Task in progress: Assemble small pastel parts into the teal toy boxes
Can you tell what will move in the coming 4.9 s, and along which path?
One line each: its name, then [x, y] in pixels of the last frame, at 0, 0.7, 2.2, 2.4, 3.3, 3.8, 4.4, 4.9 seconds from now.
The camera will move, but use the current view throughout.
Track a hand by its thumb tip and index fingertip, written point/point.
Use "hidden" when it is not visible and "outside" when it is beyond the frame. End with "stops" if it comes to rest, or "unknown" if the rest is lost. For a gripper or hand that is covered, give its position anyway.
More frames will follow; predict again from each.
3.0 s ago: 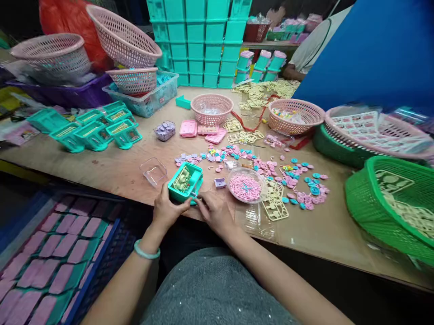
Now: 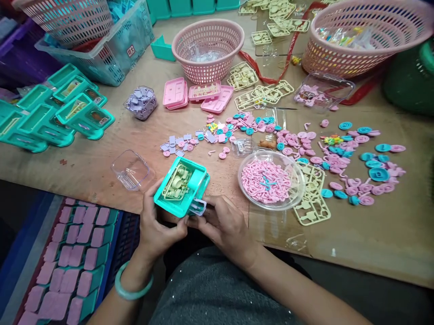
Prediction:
teal toy box: [182, 187] [183, 187] [178, 190] [180, 190] [177, 193] [178, 192] [177, 195] [181, 193]
small clear and purple cube housing: [197, 207] [199, 209] [207, 208] [206, 208] [191, 217] [190, 217] [190, 223] [193, 223]
left hand: [183, 212]/[163, 180] [187, 212]/[165, 180] [197, 218]/[162, 185] [205, 220]/[164, 186] [196, 220]/[158, 183] [192, 225]/[158, 182] [188, 224]/[153, 182] [186, 222]/[157, 181]
right hand: [201, 213]/[200, 205] [200, 214]/[197, 205] [203, 217]/[196, 202] [203, 217]/[195, 201] [194, 217]/[191, 168] [196, 215]/[178, 182] [195, 216]/[181, 201] [194, 215]/[184, 202]

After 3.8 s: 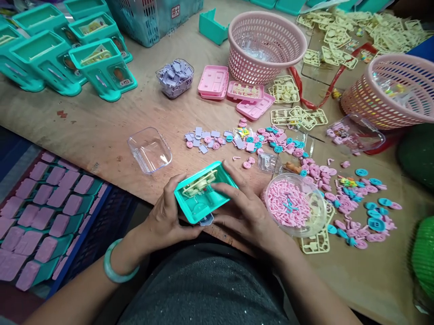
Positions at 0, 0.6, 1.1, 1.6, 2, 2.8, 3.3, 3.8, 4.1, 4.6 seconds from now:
teal toy box: [205, 192] [207, 197] [210, 196] [204, 187] [199, 193] [186, 198] [189, 195] [196, 198] [200, 199] [222, 186]
small clear and purple cube housing: [206, 220] [203, 225] [204, 223] [202, 214] [191, 196] [175, 202] [188, 198] [208, 208] [213, 212] [209, 185]
small blue round knob: hidden hidden hidden hidden hidden hidden [217, 165] [216, 214] [220, 220] hidden
left hand: [202, 227]/[184, 175] [201, 226]/[184, 175] [200, 223]/[186, 174] [195, 216]/[182, 166] [192, 198]/[187, 172] [160, 191]/[169, 175] [168, 188]/[174, 174] [193, 200]/[182, 180] [202, 210]/[185, 183] [199, 177]/[204, 171]
right hand: [212, 219]/[212, 183] [214, 221]/[204, 202] [212, 220]/[207, 204] [210, 213]/[207, 176] [197, 196]/[198, 156] [243, 144]/[236, 147] [223, 162]/[221, 168] [222, 218]/[219, 220] [226, 221]/[218, 227] [303, 158]/[293, 158]

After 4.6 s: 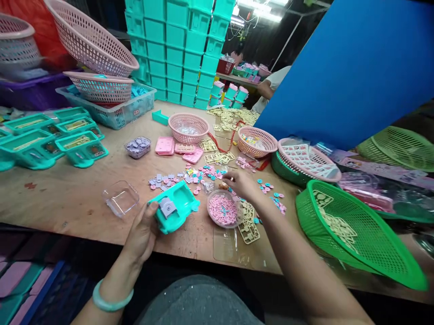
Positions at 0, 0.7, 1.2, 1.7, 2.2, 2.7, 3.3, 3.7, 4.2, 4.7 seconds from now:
teal toy box: [175, 207] [173, 202] [173, 214] [167, 226] [152, 225] [152, 220] [156, 222] [161, 222] stops
small clear and purple cube housing: [167, 208] [169, 205] [170, 217] [162, 229] [153, 230] [149, 226] [156, 226] [168, 229] [174, 228] [173, 229]
small blue round knob: hidden hidden hidden hidden [193, 237] [187, 235] [184, 229] [179, 230] stops
left hand: [158, 202]/[164, 201] [161, 200]/[163, 196] [161, 214]/[162, 205] [150, 225]/[155, 217] [141, 228]/[139, 213] [137, 222]/[140, 210] [143, 223]/[144, 211] [159, 226]/[150, 213] [167, 229]/[155, 214] [166, 228]/[155, 211]
right hand: [222, 181]/[219, 183] [218, 214]/[215, 215] unknown

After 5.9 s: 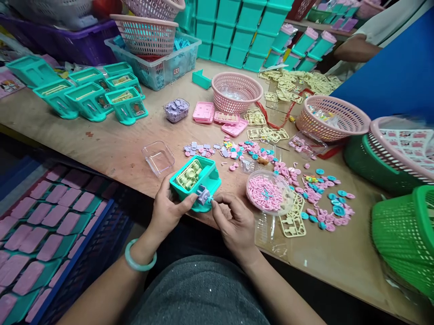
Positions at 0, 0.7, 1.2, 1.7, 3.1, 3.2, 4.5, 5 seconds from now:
teal toy box: [195, 181] [197, 183] [196, 183] [194, 184] [190, 181] [190, 180] [192, 180] [185, 177]
small clear and purple cube housing: [203, 195] [205, 196] [205, 197] [203, 197] [200, 194] [200, 196] hidden [218, 168]
small blue round knob: [212, 200] [211, 202] [210, 202] [208, 202] hidden hidden hidden [220, 200]
left hand: [196, 194]/[184, 173] [200, 197]/[187, 173] [199, 197]/[188, 173] [197, 198]/[185, 174] [194, 196]/[176, 171] [193, 196]/[175, 171] [194, 198]/[177, 176] [186, 198]/[165, 172]
right hand: [213, 203]/[212, 203] [214, 204]/[211, 205] [212, 205]/[210, 206] [210, 205]/[207, 208] [196, 202]/[201, 206] [199, 206]/[204, 210] [199, 199]/[197, 205] [207, 217]/[201, 215]

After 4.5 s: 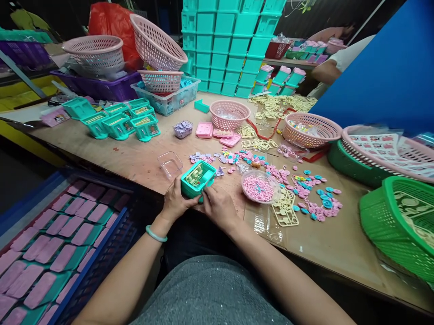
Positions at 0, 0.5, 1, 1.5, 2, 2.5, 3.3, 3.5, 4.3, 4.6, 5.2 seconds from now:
teal toy box: [198, 180] [192, 175] [193, 176] [193, 176] [197, 168] [198, 177] [201, 178] stops
small flat lavender tab: hidden [209, 197] [200, 208] [204, 208] [204, 182] [203, 182] [206, 183] [210, 184] [207, 184] stops
left hand: [200, 196]/[186, 177] [194, 192]/[177, 172] [200, 210]/[201, 214] [202, 211]/[202, 219] [196, 181]/[180, 164] [195, 182]/[184, 174] [203, 186]/[191, 174] stops
right hand: [204, 193]/[203, 199] [210, 199]/[206, 201] [200, 213]/[196, 208] [205, 211]/[203, 215] [202, 182]/[200, 183] [204, 183]/[201, 185] [207, 185]/[204, 188] [209, 186]/[206, 188] [207, 185]/[204, 187] stops

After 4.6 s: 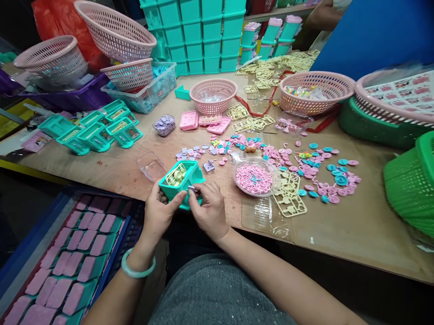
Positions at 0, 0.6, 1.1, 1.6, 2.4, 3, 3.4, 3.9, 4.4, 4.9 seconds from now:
teal toy box: [182, 182] [181, 181] [183, 183] [181, 182] [174, 178] [167, 183] [169, 184] [163, 180] [163, 180] [174, 183]
small flat lavender tab: [191, 188] [189, 189] [192, 192] [193, 190] [203, 182] [200, 137] [194, 140] stops
small flat lavender tab: hidden hidden hidden hidden hidden hidden hidden [195, 149] [181, 193] [188, 189]
left hand: [185, 192]/[174, 180] [186, 193]/[173, 182] [188, 196]/[175, 179] [187, 195]/[174, 180] [179, 191]/[163, 176] [169, 195]/[155, 181] [171, 197]/[160, 182] [162, 204]/[152, 192] [175, 196]/[178, 201] [175, 194]/[167, 179]
right hand: [192, 190]/[188, 193] [191, 191]/[186, 194] [191, 195]/[188, 199] [191, 192]/[188, 197] [203, 184]/[198, 185] [201, 138]/[198, 139] [207, 146]/[204, 145] [193, 147]/[192, 151] [181, 196]/[180, 193] [185, 193]/[183, 196]

